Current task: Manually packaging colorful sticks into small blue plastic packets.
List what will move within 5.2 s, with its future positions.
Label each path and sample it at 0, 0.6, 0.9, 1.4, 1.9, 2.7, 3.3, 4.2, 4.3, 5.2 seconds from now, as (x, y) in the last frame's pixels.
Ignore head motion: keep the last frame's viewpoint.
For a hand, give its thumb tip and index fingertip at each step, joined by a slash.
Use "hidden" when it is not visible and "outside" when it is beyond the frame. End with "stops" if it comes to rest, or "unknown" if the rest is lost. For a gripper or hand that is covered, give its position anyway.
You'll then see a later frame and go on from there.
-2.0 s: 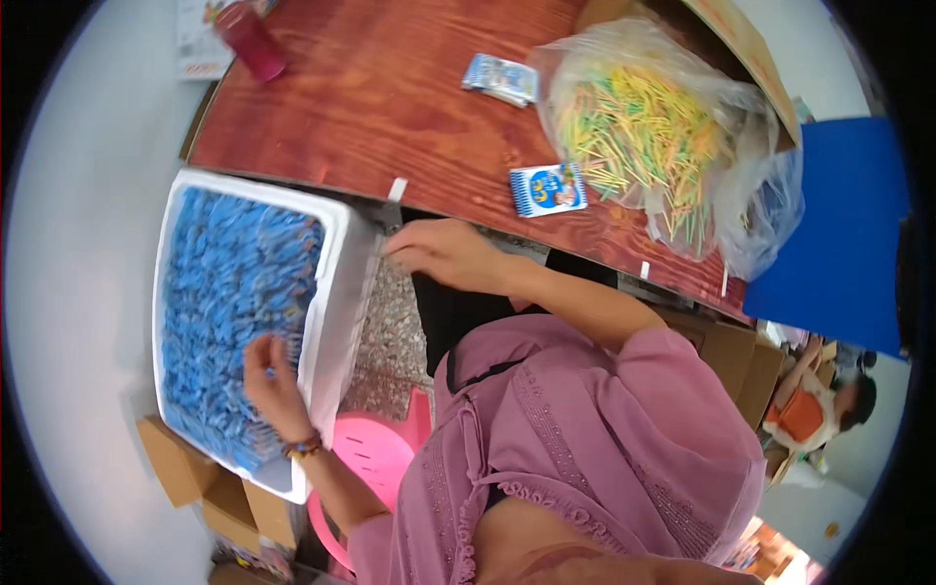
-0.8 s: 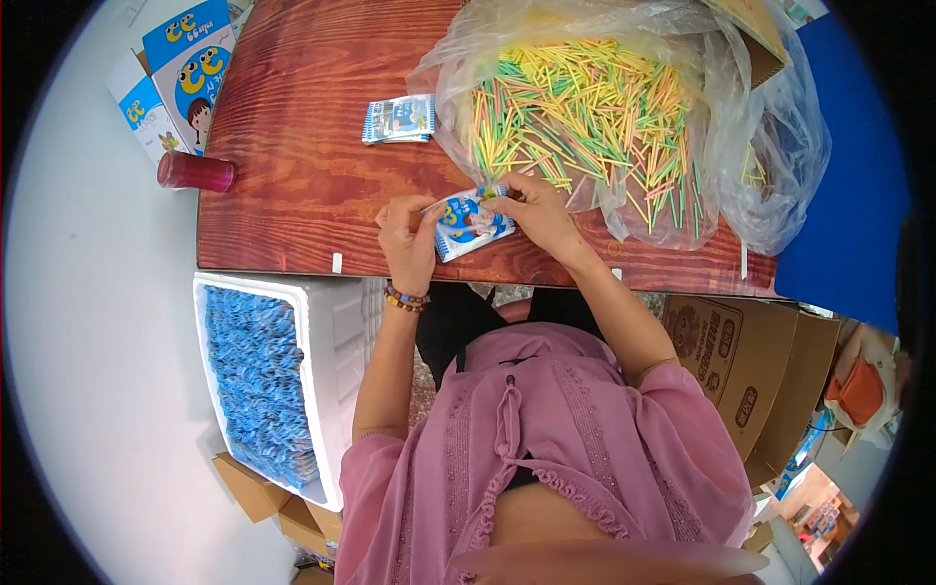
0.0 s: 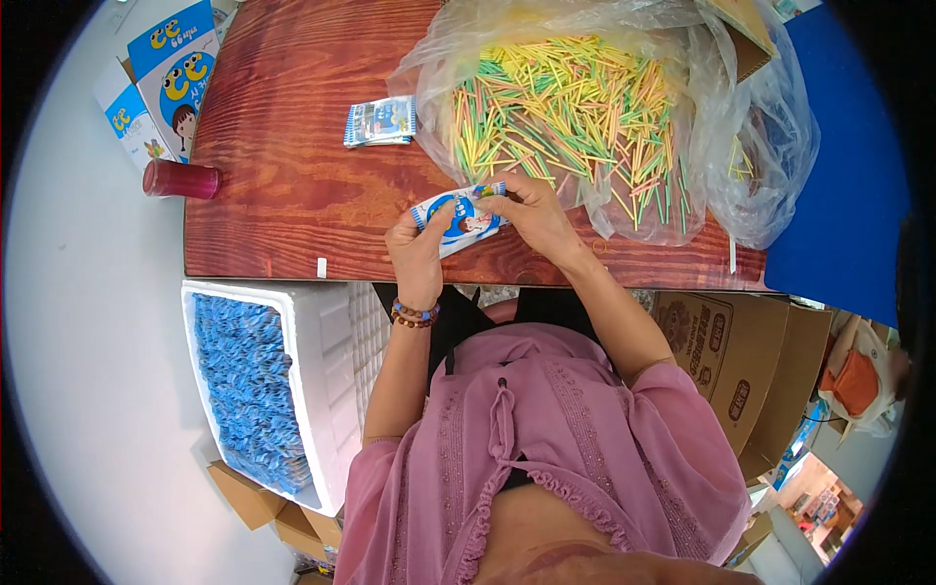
blue and white plastic packet: (459, 206) (452, 209) (468, 213) (467, 210) (453, 217) (461, 217) (461, 217) (463, 215) (469, 207) (494, 188)
bunch of colorful sticks: hidden hidden hidden hidden hidden (592, 117) (567, 111) (579, 127) (575, 130) (534, 170)
left hand: (445, 206)/(451, 202) (431, 200)/(443, 200) (436, 206)/(450, 204) (429, 207)/(445, 205) (420, 214)/(437, 210) (425, 217)/(439, 211) (425, 217)/(438, 210) (428, 211)/(441, 204) (435, 204)/(449, 200) (459, 183)/(485, 180)
right hand: (481, 202)/(479, 202) (499, 218)/(493, 194) (512, 226)/(499, 210) (563, 127)/(576, 115) (556, 118)/(565, 109) (580, 121)/(574, 118) (561, 131)/(560, 123) (575, 134)/(572, 130) (569, 136)/(569, 134) (544, 169)/(518, 145)

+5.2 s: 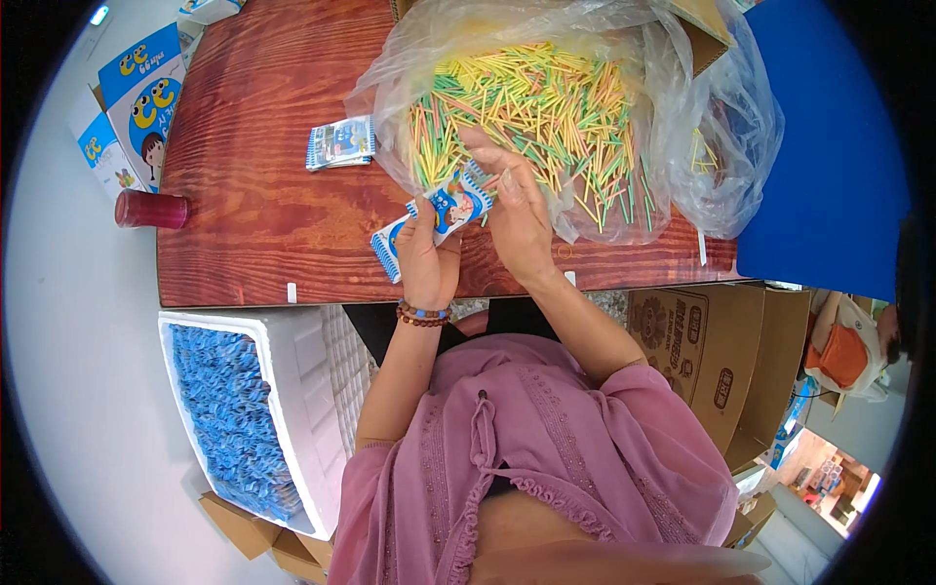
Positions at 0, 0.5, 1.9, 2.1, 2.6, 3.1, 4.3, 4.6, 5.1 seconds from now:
blue and white plastic packet: (452, 202) (433, 202) (432, 203) (430, 199) (424, 197) (473, 179) (344, 166) stops
blue and white plastic packet: (395, 246) (395, 246) (395, 246) (395, 246) (395, 246) (395, 246) (395, 246) (395, 246) (390, 216)
small pinch of pale sticks: hidden (533, 139) (464, 160) (457, 160) hidden hidden hidden hidden hidden
left hand: (419, 199)/(445, 194) (397, 208)/(422, 194) (395, 205)/(423, 194) (393, 202)/(421, 188) (392, 203)/(416, 186) (406, 202)/(388, 177) (412, 235)/(390, 225) (396, 222)/(387, 225) (384, 211)/(375, 212)
right hand: (500, 179)/(473, 157) (529, 147)/(534, 145) (468, 170)/(465, 162) (464, 172)/(461, 162) (459, 174)/(450, 165) (491, 167)/(491, 160) (404, 195)/(407, 189) (472, 157)/(480, 150) (417, 193)/(426, 183)

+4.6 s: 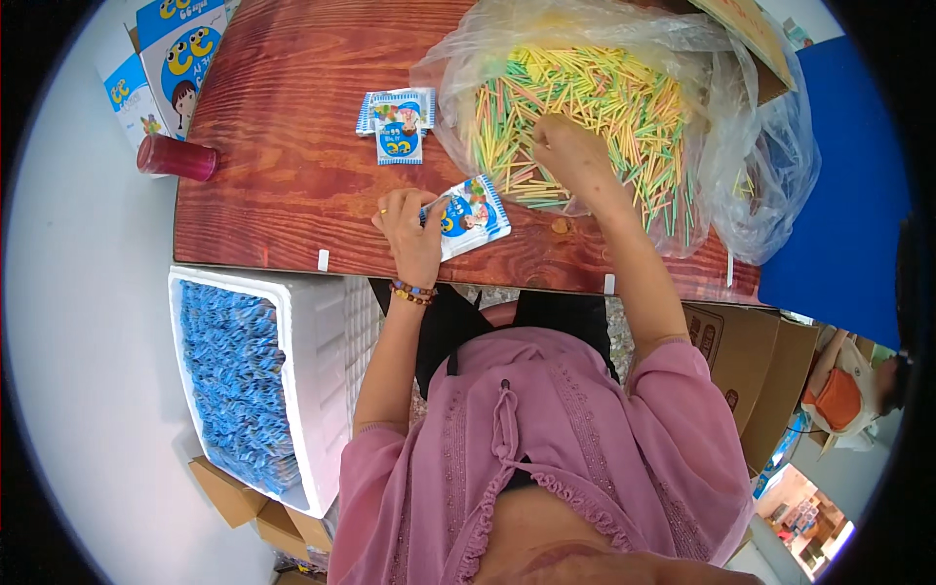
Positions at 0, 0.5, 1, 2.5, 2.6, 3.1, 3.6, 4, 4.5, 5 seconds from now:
blue and white plastic packet: (465, 214) (473, 194) (481, 189) (574, 215) (555, 210) (534, 209) (531, 208) (528, 206) (527, 207) (550, 205)
left hand: (445, 201)/(435, 203) (436, 188)/(427, 188) (425, 182)/(419, 182) (469, 194)/(482, 186) (463, 193)/(477, 187) (459, 200)/(469, 194) stops
right hand: (530, 148)/(537, 142) (474, 175)/(482, 167) (484, 162)/(486, 155) (555, 217)/(542, 202) (598, 172)/(594, 163) (602, 146)/(627, 138) (620, 146)/(629, 142) (592, 145)/(603, 139) (589, 139)/(599, 129) (585, 142)/(583, 135)

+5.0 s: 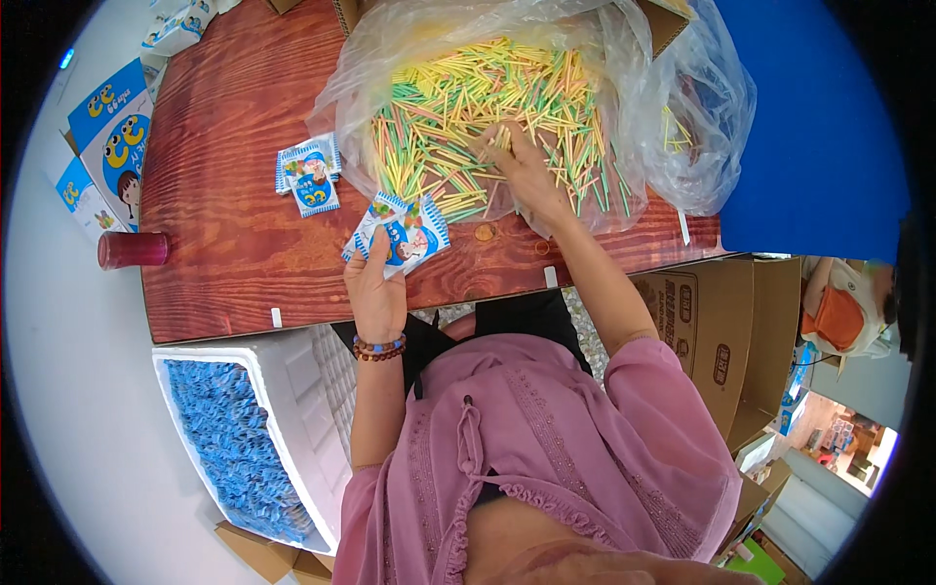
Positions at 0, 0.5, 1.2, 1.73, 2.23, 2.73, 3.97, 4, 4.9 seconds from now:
blue and white plastic packet: (407, 235) (410, 234) (408, 227) (422, 209) (417, 205) (417, 176) (445, 159) (438, 159) (315, 192)
bunch of colorful sticks: (497, 136) (477, 133) (511, 127) (487, 156) (461, 165) (432, 140) hidden hidden hidden
left hand: (376, 235)/(383, 224) (380, 234)/(385, 220) (378, 226)/(388, 216) (392, 209)/(406, 201) (390, 206)/(404, 188) (387, 182)/(405, 164) (452, 166)/(444, 140) (447, 168)/(443, 147) (320, 217)/(297, 204)
right hand: (493, 142)/(489, 135) (480, 144)/(471, 135) (511, 117)/(498, 114) (495, 147)/(488, 132) (450, 176)/(432, 161) (448, 133)/(417, 125) (471, 141)/(462, 138) (463, 141)/(454, 137) (371, 153)/(382, 147)

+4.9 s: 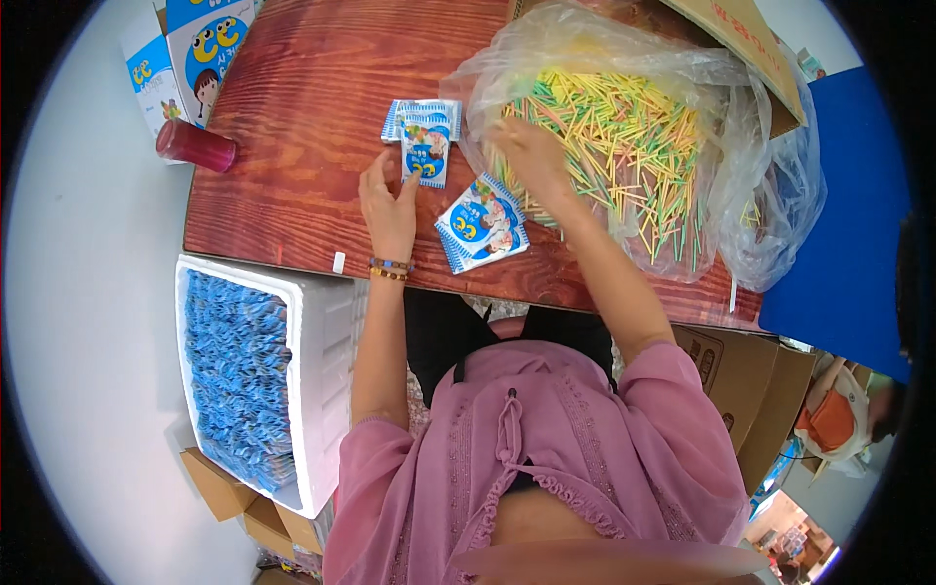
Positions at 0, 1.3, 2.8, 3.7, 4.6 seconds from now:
blue and white plastic packet: (472, 215) (482, 213) (493, 213) (473, 225) (461, 226)
left hand: (417, 179)/(397, 159) (466, 210)/(471, 208) (457, 209)/(479, 211) (431, 220)/(453, 232) (423, 225)/(444, 227)
right hand: (494, 137)/(501, 135) (512, 207)/(512, 210) (540, 237)/(542, 211) (570, 172)/(565, 171) (510, 118)/(529, 108)

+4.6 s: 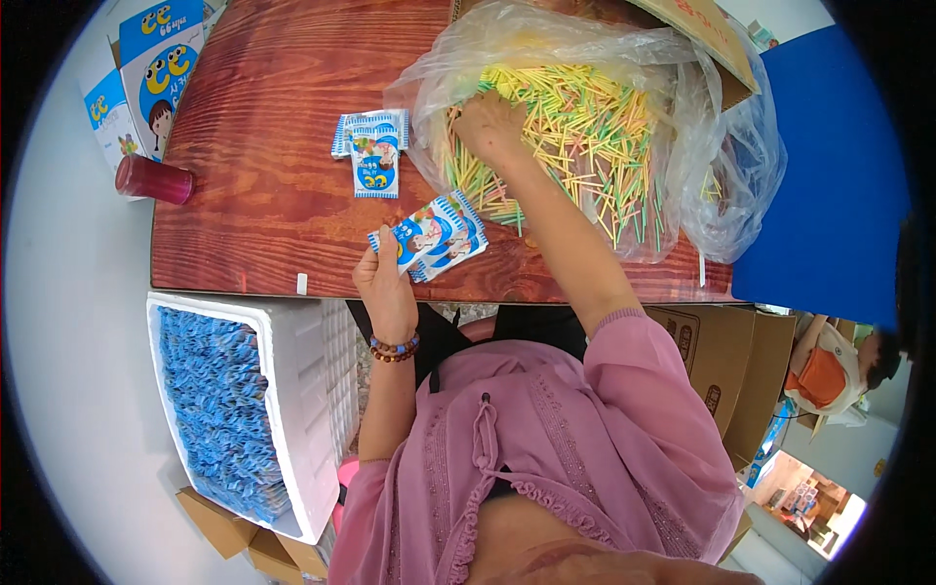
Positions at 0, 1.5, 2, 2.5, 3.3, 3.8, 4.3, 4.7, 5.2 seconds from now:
blue and white plastic packet: (417, 233) (436, 230) (479, 202) (490, 194) (474, 195) (449, 186) (385, 192) (375, 171) (373, 175)
blue and white plastic packet: (443, 241) (443, 241) (443, 241) (443, 241) (443, 241) (443, 241) (443, 241) (443, 241) (431, 214)
bunch of colorful sticks: hidden (539, 147) (571, 146) (574, 162) hidden hidden hidden hidden hidden
left hand: (379, 236)/(401, 236) (401, 229)/(418, 227) (438, 195)/(462, 204) (458, 196)/(476, 196) (445, 193)/(468, 182) (420, 195)/(438, 178) (376, 203)/(376, 191) (385, 224)/(363, 209) (418, 225)/(401, 228)
right hand: (459, 120)/(477, 108) (522, 156)/(519, 147) (582, 131)/(573, 126) (582, 152)/(568, 147) (515, 180)/(488, 151) (478, 190)/(472, 166) (401, 182)/(397, 178) (385, 158)/(394, 147) (452, 200)/(458, 179)

